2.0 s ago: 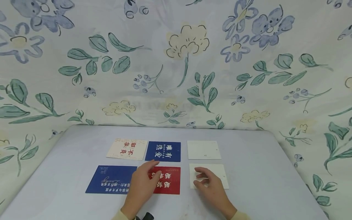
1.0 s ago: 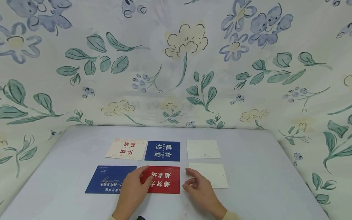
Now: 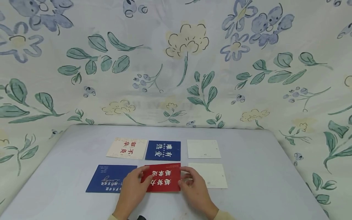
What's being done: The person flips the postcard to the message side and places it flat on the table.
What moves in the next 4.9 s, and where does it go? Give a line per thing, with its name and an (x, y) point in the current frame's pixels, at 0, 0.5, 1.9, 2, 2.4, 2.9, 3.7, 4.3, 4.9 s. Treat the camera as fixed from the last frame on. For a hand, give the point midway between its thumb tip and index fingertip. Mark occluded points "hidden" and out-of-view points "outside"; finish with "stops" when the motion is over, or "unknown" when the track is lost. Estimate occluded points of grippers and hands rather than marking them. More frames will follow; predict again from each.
red postcard with white back: (161, 177) (161, 176) (160, 172) (160, 171) (160, 170) (161, 168) (160, 166) stops
left hand: (142, 170) (141, 170) (139, 164) (139, 164) (137, 162) (135, 162) (133, 161) stops

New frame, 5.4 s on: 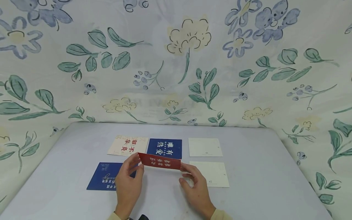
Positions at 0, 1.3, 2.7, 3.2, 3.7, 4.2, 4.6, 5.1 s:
red postcard with white back: (160, 161) (161, 166) (163, 166) (163, 166) (162, 168) (163, 170) (162, 172) (162, 172)
left hand: (132, 157) (130, 158) (133, 159) (133, 161) (135, 163) (136, 165) (137, 167) (138, 169)

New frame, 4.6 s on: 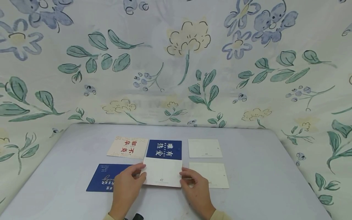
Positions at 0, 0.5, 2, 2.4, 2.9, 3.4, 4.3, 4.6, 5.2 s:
left hand: (136, 168) (138, 170) (139, 173) (139, 173) (138, 172) (137, 167) (139, 149) (141, 146) (142, 146)
right hand: (171, 176) (171, 177) (170, 180) (169, 180) (170, 179) (169, 175) (171, 151) (170, 147) (171, 147)

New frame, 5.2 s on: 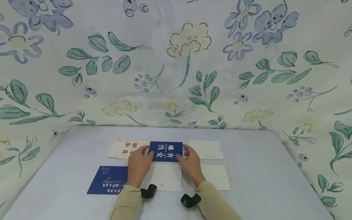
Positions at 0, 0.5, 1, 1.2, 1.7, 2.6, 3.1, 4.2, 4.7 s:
blue postcard with four large characters and white back: (166, 152) (165, 151) (165, 151) (166, 152) (165, 149) (165, 146) (166, 144) (167, 142) (167, 141)

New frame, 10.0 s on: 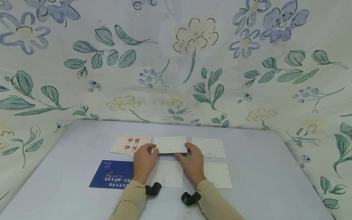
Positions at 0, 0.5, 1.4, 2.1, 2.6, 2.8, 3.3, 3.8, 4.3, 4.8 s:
left hand: (148, 147) (148, 147) (148, 147) (141, 141) (126, 137) (120, 135) (108, 132) (111, 135) (111, 139) (112, 141)
right hand: (172, 148) (171, 150) (171, 151) (168, 150) (158, 147) (153, 146) (143, 146) (140, 146) (138, 147) (136, 149)

